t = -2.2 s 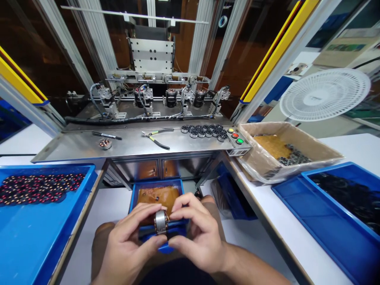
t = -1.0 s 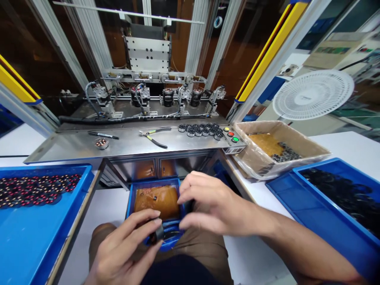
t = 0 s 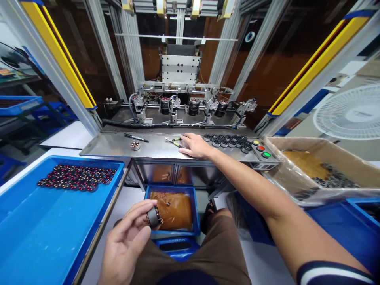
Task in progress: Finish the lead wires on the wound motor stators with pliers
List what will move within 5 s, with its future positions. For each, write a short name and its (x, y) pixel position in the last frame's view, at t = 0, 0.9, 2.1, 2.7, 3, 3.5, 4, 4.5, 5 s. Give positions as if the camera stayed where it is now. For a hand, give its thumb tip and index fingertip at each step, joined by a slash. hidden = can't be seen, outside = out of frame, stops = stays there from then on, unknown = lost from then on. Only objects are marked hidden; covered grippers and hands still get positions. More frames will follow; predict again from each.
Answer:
copper-wound motor stator: (154, 217) (163, 214) (167, 217) (168, 218) (170, 221) (172, 226) stops
green and black pliers: (178, 143) (205, 249) (195, 249) (199, 244) (198, 249) (199, 247) (200, 242) (212, 255) (207, 258)
left hand: (146, 224)/(148, 207) (163, 222)/(158, 203) (166, 223)/(162, 206) (165, 224)/(163, 209) (166, 225)/(168, 219) (167, 232)/(171, 224) (167, 237)/(172, 229) (170, 230)/(173, 222) (163, 239)/(170, 227)
right hand: (180, 151)/(180, 139) (203, 275)/(191, 230) (204, 277)/(183, 230) (206, 265)/(187, 227) (206, 272)/(188, 227) (206, 268)/(187, 226) (207, 263)/(188, 222) outside/(197, 238) outside/(195, 242)

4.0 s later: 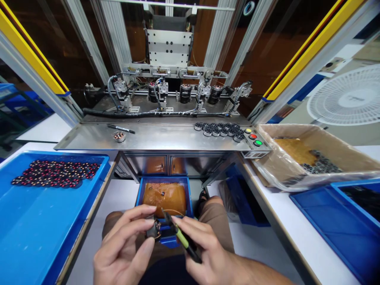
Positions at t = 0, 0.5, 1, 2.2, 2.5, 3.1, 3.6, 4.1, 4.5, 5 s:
copper-wound motor stator: (153, 229) (154, 225) (151, 227) (151, 221) (152, 221) (124, 225) (122, 235) (61, 206) (85, 186) hidden
green and black pliers: (182, 238) (193, 252) (186, 258) (198, 235) (200, 237) (198, 231) (190, 231) (171, 132) (168, 132) (166, 131)
left hand: (146, 236)/(151, 228) (150, 229)/(153, 221) (142, 238)/(143, 229) (149, 227)/(153, 219) (147, 229)/(148, 220) (113, 236)/(118, 196) (112, 257)/(114, 209) (63, 209)/(56, 199) (85, 190)/(82, 184) (107, 144)/(103, 133)
right hand: (190, 257)/(170, 219) outside/(179, 235) outside/(175, 240) (203, 267)/(187, 219) (203, 270)/(188, 220) (208, 259)/(191, 219) (198, 254)/(183, 216) (172, 137)/(170, 127) (169, 137)/(169, 130) (169, 137)/(168, 130)

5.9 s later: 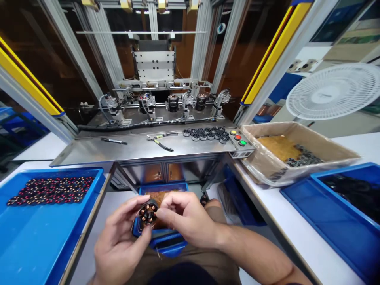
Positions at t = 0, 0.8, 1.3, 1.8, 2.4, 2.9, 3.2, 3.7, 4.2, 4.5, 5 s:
copper-wound motor stator: (149, 213) (146, 220) (149, 231) (154, 228) (150, 230) (150, 232) (151, 232) (149, 229) (147, 231) (146, 232) (151, 237)
left hand: (148, 222)/(134, 202) (149, 230)/(133, 206) (154, 241)/(136, 209) (152, 233)/(140, 210) (156, 234)/(150, 216) (154, 236)/(147, 220) (156, 235)/(147, 222) (155, 231)/(146, 217) (154, 234)/(147, 219) (153, 235)/(146, 220) (154, 242)/(153, 221)
right hand: (151, 218)/(162, 219) (161, 273)/(159, 264) (159, 245)/(170, 243) (157, 232)/(169, 226) (162, 231)/(170, 230) (162, 227)/(168, 222) (166, 214)/(168, 220) (160, 227)/(165, 231) (164, 228)/(159, 224) (163, 231)/(161, 235) (156, 264)/(153, 233)

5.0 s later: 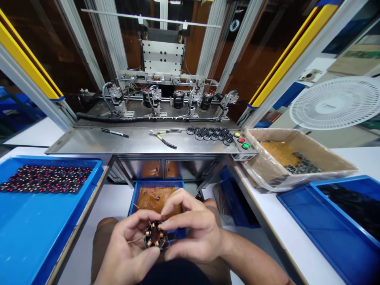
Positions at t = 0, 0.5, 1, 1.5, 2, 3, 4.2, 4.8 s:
copper-wound motor stator: (155, 236) (159, 234) (155, 232) (158, 222) (160, 231) (167, 232) (160, 239) (156, 213)
left hand: (160, 242)/(157, 219) (165, 247)/(159, 219) (165, 239)/(145, 219) (146, 238)/(157, 217) (147, 247)/(157, 222) (166, 235)/(169, 226) (156, 212)/(179, 243) (157, 225)/(150, 213)
right hand: (163, 266)/(161, 234) (176, 251)/(173, 244) (172, 241)/(168, 239) (176, 228)/(172, 231) (175, 236)/(171, 235) (175, 260)/(178, 231) (173, 237)/(174, 239) (171, 214)/(176, 227)

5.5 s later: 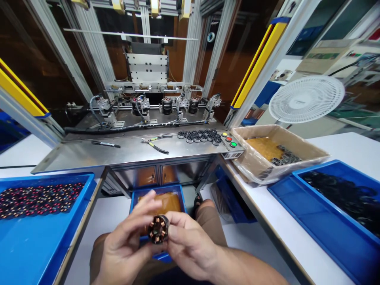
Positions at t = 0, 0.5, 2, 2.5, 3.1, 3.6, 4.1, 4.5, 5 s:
copper-wound motor stator: (158, 230) (159, 224) (127, 237) (111, 231) (122, 230) (136, 230) (137, 230) (138, 232) (142, 239)
green and black pliers: (154, 142) (154, 142) (154, 142) (153, 146) (172, 215) (167, 255) (168, 251) stops
left hand: (157, 243)/(148, 219) (161, 237)/(157, 213) (130, 251)/(127, 228) (104, 233)/(105, 221) (126, 237)/(121, 216) (139, 236)/(134, 216) (134, 237)/(133, 225) (137, 239)/(137, 229) (138, 247)/(140, 236)
right hand: (168, 233)/(160, 232) (168, 246)/(167, 230) (157, 182)/(158, 171) (156, 152)/(155, 142) (172, 229)/(165, 199) (173, 278)/(154, 237) (179, 266)/(156, 232) (180, 270)/(156, 235) (179, 271)/(156, 228)

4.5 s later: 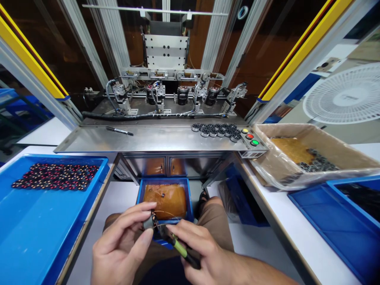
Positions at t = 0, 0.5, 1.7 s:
copper-wound motor stator: (149, 222) (153, 229) (150, 223)
green and black pliers: (179, 246) (178, 245) (185, 256)
left hand: (147, 228)/(148, 219) (148, 235)/(151, 227) (141, 237)/(144, 230)
right hand: (188, 265)/(167, 227) (187, 265)/(168, 221) outside/(169, 240)

